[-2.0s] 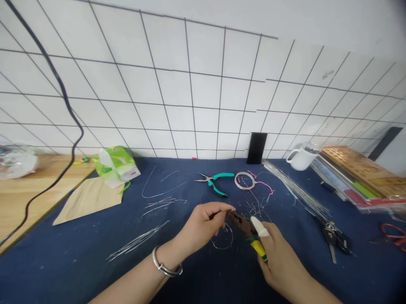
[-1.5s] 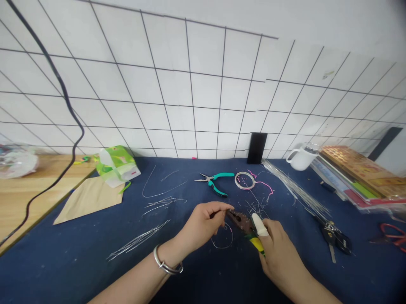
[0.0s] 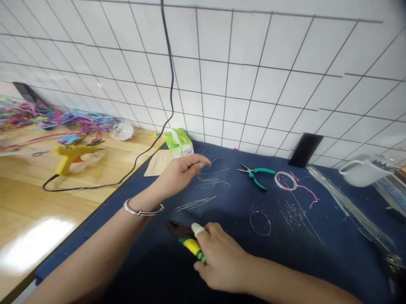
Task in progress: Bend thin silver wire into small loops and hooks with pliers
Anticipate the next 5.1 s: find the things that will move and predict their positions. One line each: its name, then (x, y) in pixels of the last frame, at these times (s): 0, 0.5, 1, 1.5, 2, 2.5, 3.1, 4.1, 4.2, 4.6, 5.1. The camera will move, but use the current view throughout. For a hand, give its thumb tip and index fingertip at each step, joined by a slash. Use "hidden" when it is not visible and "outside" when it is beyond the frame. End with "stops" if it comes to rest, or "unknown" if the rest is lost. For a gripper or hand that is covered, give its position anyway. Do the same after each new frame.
yellow and green combination pliers: (193, 245) (163, 237) (172, 243) stops
small curved silver wire hook: (203, 168) (227, 203) (239, 197) (252, 200) (252, 196) (252, 195) (253, 193) (251, 197) (248, 196) (233, 189) (234, 189)
left hand: (203, 164)/(210, 164) (226, 198)/(229, 204) (238, 195)/(242, 197) (251, 200)/(255, 201) (250, 194)/(250, 197) (251, 194)/(250, 198) (252, 195)/(250, 199) (246, 195)/(248, 198) (239, 190)/(241, 192) (212, 177)/(211, 178) (215, 175)/(213, 177)
right hand: (198, 266)/(195, 233) (152, 247)/(152, 236) (241, 232)/(242, 233) (256, 203)/(255, 211) (257, 200)/(255, 205) (256, 200)/(255, 206) (257, 201)/(258, 202) (256, 201)/(257, 207) (255, 201)/(257, 208) (240, 193)/(242, 196) (245, 195)/(247, 193)

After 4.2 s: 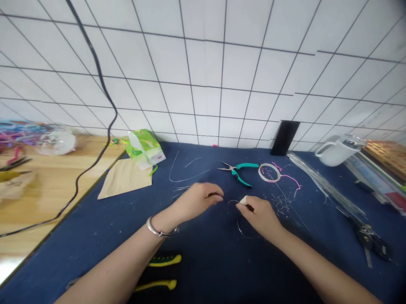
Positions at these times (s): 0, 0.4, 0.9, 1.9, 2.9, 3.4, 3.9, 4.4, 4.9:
small curved silver wire hook: (232, 201) (216, 194) stops
short thin silver wire: hidden hidden hidden hidden (238, 204) (230, 200) (225, 206) (223, 203) (225, 199)
left hand: (220, 197)/(223, 198) (189, 184)/(188, 185) (192, 182)/(191, 184) (196, 177)/(200, 180) (231, 214)/(236, 218) (224, 211)/(224, 212) (219, 213)/(223, 217) (216, 208)/(221, 211) (218, 202)/(223, 200)
right hand: (240, 205)/(243, 212) (223, 198)/(227, 199) (229, 199)/(232, 196) (233, 197)/(235, 200) (245, 197)/(240, 195) (239, 198)/(233, 194) (233, 205)/(233, 203) (233, 205)/(233, 211) (232, 200)/(228, 200)

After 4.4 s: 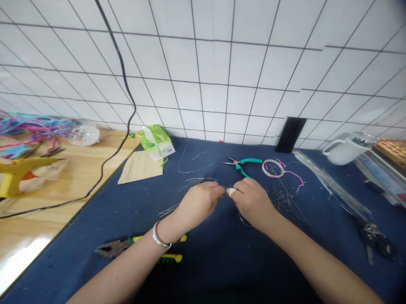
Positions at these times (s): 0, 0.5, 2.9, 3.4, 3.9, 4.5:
yellow and green combination pliers: (135, 242) (135, 242) (141, 259) (108, 211) (117, 202) (117, 202)
short thin silver wire: (226, 191) (227, 187) hidden hidden (245, 187) (234, 186)
left hand: (219, 194)/(224, 197) (221, 189)/(226, 188) (140, 249)/(157, 251) (132, 206)/(130, 214) (144, 192)/(153, 189) (231, 193)/(232, 195)
right hand: (235, 193)/(234, 198) (234, 188)/(230, 188) (261, 179)/(257, 174) (262, 181)/(257, 175) (254, 185)/(245, 183) (243, 187)/(238, 180)

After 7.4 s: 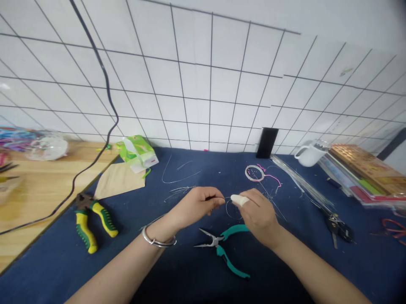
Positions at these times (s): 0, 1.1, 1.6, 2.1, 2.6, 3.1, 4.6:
teal needle-nose pliers: (223, 245) (223, 245) (223, 245) (223, 245) (223, 245) (223, 245) (219, 223)
short thin silver wire: (228, 198) (231, 195) (229, 193) (230, 194) (230, 197) (222, 183) (214, 181)
left hand: (223, 201)/(225, 207) (224, 195)/(226, 197) (221, 194)/(225, 197) (222, 197)/(226, 196) (221, 202)/(227, 198) (215, 184)/(215, 187) (208, 181)/(210, 183)
right hand: (240, 204)/(234, 205) (246, 191)/(240, 185) (239, 199)/(240, 205) (238, 199)/(235, 206) (239, 201)/(235, 210) (227, 258)/(229, 209) (228, 248)/(223, 219)

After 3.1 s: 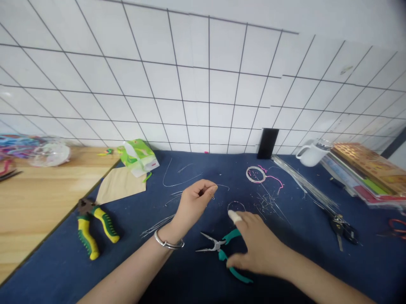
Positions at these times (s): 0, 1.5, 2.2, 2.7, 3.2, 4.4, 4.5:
teal needle-nose pliers: (225, 248) (220, 226) (243, 222) (244, 226) (244, 228) stops
short thin silver wire: (222, 186) (214, 184) (211, 183) (222, 195) (223, 197) (224, 200) (224, 200)
left hand: (215, 187)/(216, 190) (208, 185)/(210, 186) (206, 184)/(209, 186) (216, 194)/(217, 199) (216, 196)/(218, 202) (217, 198)/(219, 205) (217, 199)/(219, 205)
right hand: (229, 263)/(230, 213) (230, 252)/(225, 222) (253, 242)/(238, 222) (243, 237)/(237, 229) (243, 239)/(239, 233) (243, 240)/(242, 237) (244, 240)/(242, 236)

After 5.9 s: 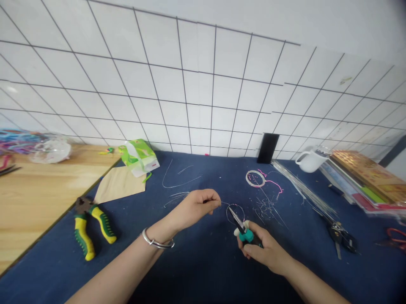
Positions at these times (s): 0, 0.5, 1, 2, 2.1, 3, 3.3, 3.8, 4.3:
teal needle-nose pliers: (246, 235) (246, 235) (246, 234) (245, 235) (246, 235) (243, 234) (220, 247) (183, 238) (183, 238)
short thin silver wire: (225, 203) (225, 204) (225, 204) (225, 205) (225, 205) (220, 200) (206, 186) hidden hidden
left hand: (219, 202)/(220, 208) (219, 203)/(220, 209) (219, 202)/(220, 208) (219, 204)/(220, 210) (219, 204)/(220, 210) (213, 197)/(215, 203) (198, 185)/(199, 190) (78, 155)/(93, 153) (91, 158)/(107, 161)
right hand: (244, 247)/(243, 242) (244, 247)/(242, 241) (244, 249)/(241, 241) (244, 249)/(241, 241) (243, 248)/(242, 242) (241, 249)/(239, 235) (222, 261)/(219, 235) (102, 262)/(123, 237) unknown

